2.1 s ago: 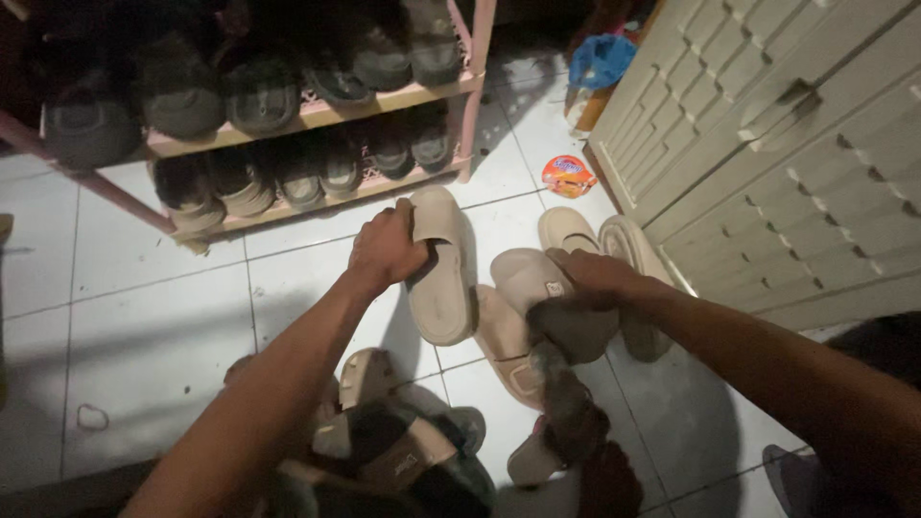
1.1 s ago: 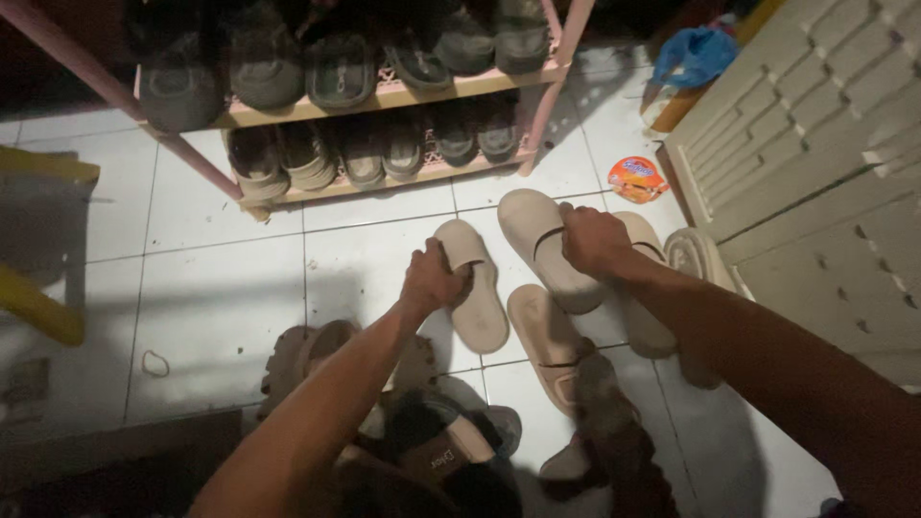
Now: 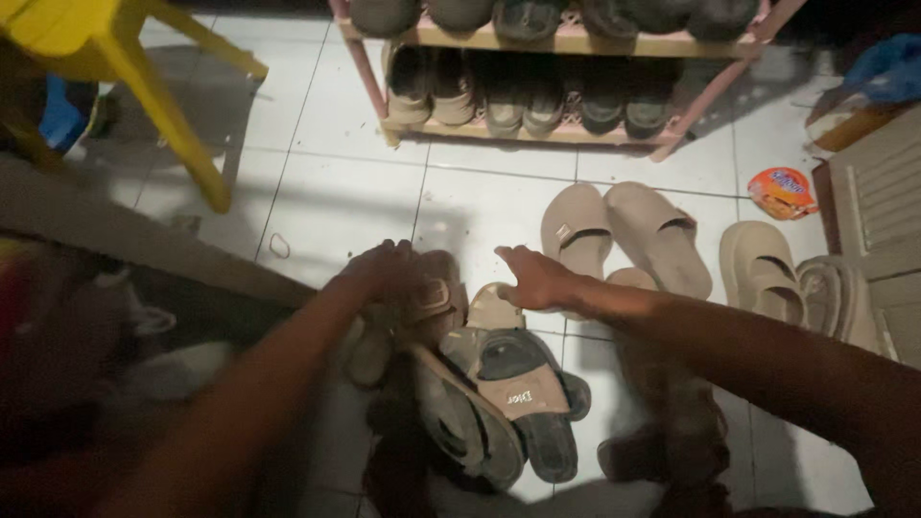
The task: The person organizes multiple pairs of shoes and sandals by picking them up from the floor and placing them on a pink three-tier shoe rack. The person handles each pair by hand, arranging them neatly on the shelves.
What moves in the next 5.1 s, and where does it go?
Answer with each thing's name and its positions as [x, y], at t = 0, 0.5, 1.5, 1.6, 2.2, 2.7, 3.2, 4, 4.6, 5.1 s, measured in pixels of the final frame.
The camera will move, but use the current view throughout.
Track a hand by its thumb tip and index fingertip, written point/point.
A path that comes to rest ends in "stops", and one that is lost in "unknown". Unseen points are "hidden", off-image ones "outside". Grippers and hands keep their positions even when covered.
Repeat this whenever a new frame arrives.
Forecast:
dark gray flip-flop: [468, 420] [472, 431] [464, 192] [450, 176] [430, 193] [422, 202] [409, 180] [391, 0] outside outside
dark gray flip-flop: hidden hidden [419, 464] [419, 464] hidden hidden [541, 126] [509, 3] outside outside
left hand: [430, 282]/[419, 258] [484, 363]/[484, 334] [430, 206]/[425, 200] [426, 186]/[416, 182] [411, 197]/[401, 192] [397, 194]/[392, 195] [390, 172]/[392, 184] [366, 12]/[388, 11] outside outside
right hand: [501, 292]/[500, 248] [513, 359]/[524, 356] [494, 366]/[490, 348] [459, 384]/[455, 368] [477, 348]/[473, 331] [445, 383]/[418, 356] [603, 158]/[594, 165] [512, 102]/[518, 102] outside outside

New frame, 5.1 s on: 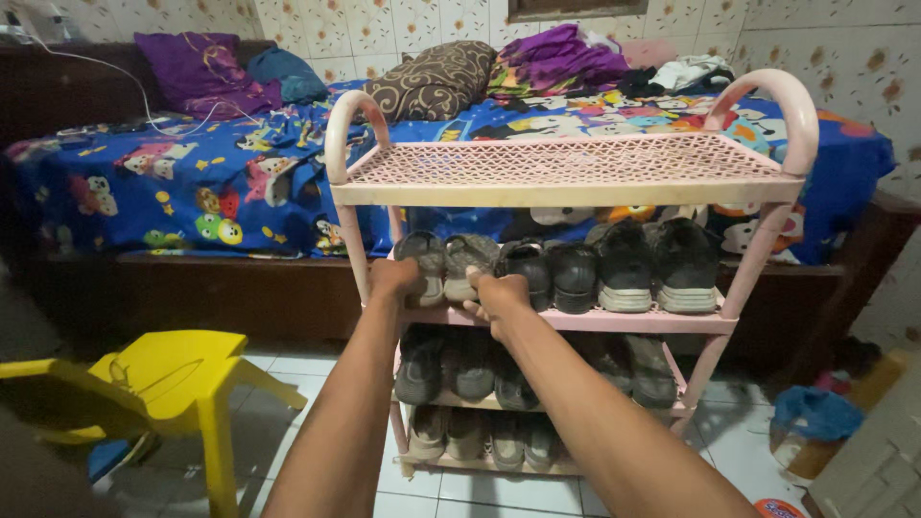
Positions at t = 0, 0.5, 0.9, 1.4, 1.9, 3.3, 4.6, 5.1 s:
taupe slide with metal badge: outside outside outside outside outside outside [716, 199] outside
taupe slide with metal badge: outside outside outside outside outside outside [801, 176] outside
left hand: [413, 264]/[410, 277] [443, 267]/[405, 257] [461, 299]/[442, 265] [533, 369]/[524, 320] outside outside [649, 218]/[634, 215] outside/[664, 7]
right hand: [469, 271]/[471, 284] [467, 294]/[488, 292] [477, 328]/[489, 281] [531, 391]/[533, 331] outside outside [832, 302]/[882, 210] [794, 2]/[839, 34]

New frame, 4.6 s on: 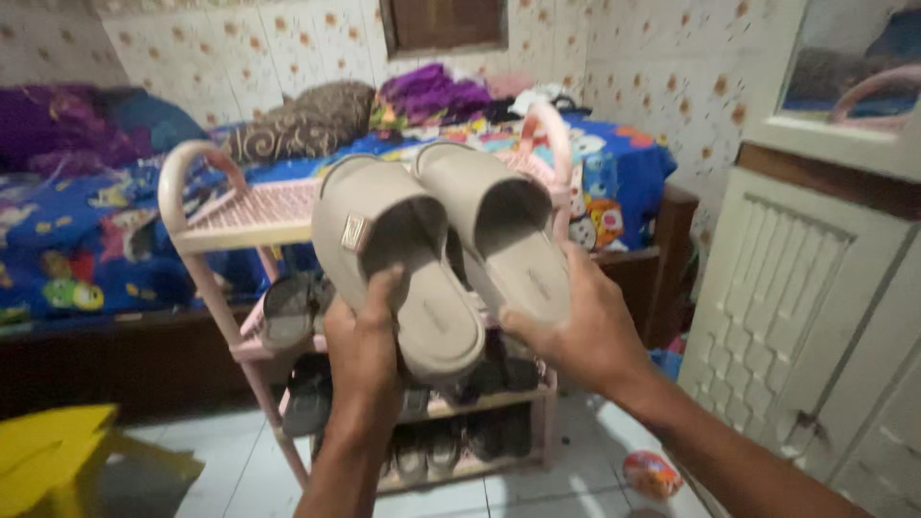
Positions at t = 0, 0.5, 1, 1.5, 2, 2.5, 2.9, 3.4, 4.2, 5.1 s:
taupe slide with metal badge: [396, 266] [433, 111] [445, 157] [441, 171] [444, 170] [447, 164] [456, 159] stops
taupe slide with metal badge: [497, 230] [511, 87] [502, 138] [502, 152] [508, 161] [509, 154] [514, 152] stops
cream strapped clog: [681, 476] [681, 476] [681, 476] [681, 476] [681, 476] [681, 476] [681, 476] [681, 476] [681, 476] outside
left hand: [392, 272]/[401, 265] [422, 83]/[433, 102] [438, 131]/[446, 146] [425, 136]/[398, 163] [454, 143]/[412, 152] [488, 175]/[420, 126] [498, 187]/[451, 137] [511, 192]/[451, 134] outside outside
right hand: [511, 312]/[545, 247] [494, 111]/[540, 124] [484, 146]/[528, 143] [487, 148]/[544, 131] [515, 161]/[569, 112] [512, 170]/[552, 133] [510, 189]/[543, 135] [518, 201]/[564, 126] outside outside

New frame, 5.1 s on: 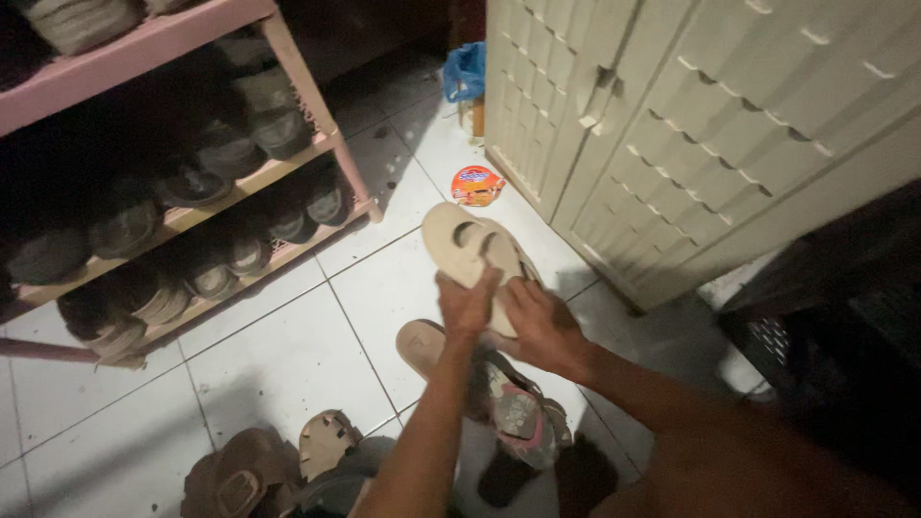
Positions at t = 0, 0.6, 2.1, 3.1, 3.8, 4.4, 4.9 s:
cream strapped clog: [472, 262] [402, 279] hidden hidden outside outside outside
cream strapped clog: [521, 281] [495, 278] hidden hidden outside outside outside
left hand: [496, 267]/[463, 267] [420, 300]/[402, 303] unknown
right hand: [495, 333]/[504, 292] [514, 298]/[536, 280] unknown

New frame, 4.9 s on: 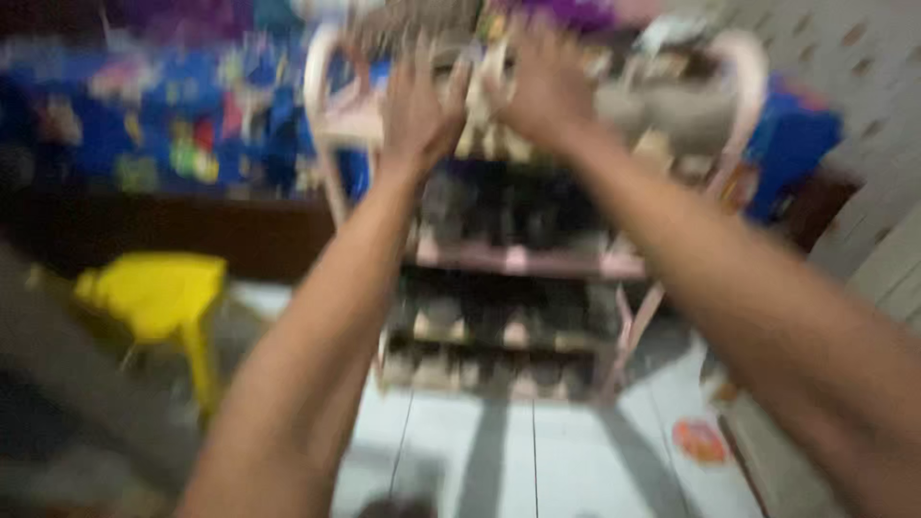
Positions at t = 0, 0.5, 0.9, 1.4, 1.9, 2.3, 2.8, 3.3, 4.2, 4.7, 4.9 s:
tan buckle slide: hidden outside outside outside outside outside outside [420, 474] [434, 461] [415, 445] [405, 458]
tan buckle slide: hidden outside outside outside outside outside outside outside [550, 460] [462, 424] [449, 442]
left hand: [465, 71]/[419, 31] [447, 297]/[428, 257] [436, 464]/[417, 436] outside/[451, 499] outside/[425, 501] [413, 516]/[394, 501] [433, 496]/[421, 495] [407, 414]/[411, 416] [424, 393]/[431, 399] [373, 376]/[382, 385] [359, 395]/[366, 404]
right hand: [480, 74]/[518, 10] [464, 302]/[469, 241] [492, 477]/[486, 407] outside/[551, 514] outside outside outside [615, 507]/[593, 465] [576, 434]/[581, 410] [492, 437]/[480, 430] [466, 462]/[465, 452]

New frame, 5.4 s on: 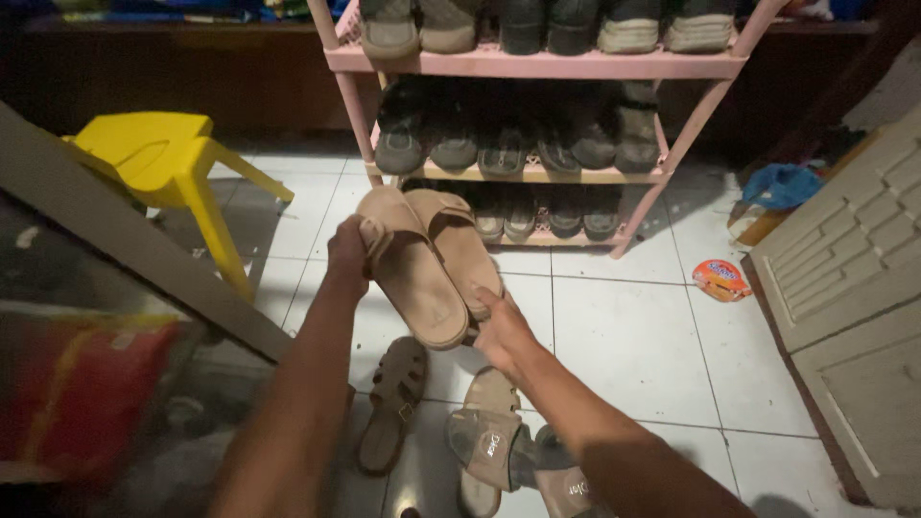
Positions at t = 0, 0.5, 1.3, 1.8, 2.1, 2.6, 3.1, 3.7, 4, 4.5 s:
tan buckle slide: [410, 266] [380, 146] outside outside outside outside outside outside outside outside
tan buckle slide: [459, 252] [460, 115] hidden outside outside hidden hidden outside hidden hidden
left hand: [357, 215]/[373, 221] [299, 60]/[333, 67] outside outside outside outside outside outside outside outside
right hand: [474, 288]/[474, 274] [481, 197]/[482, 179] outside outside outside outside outside outside outside outside

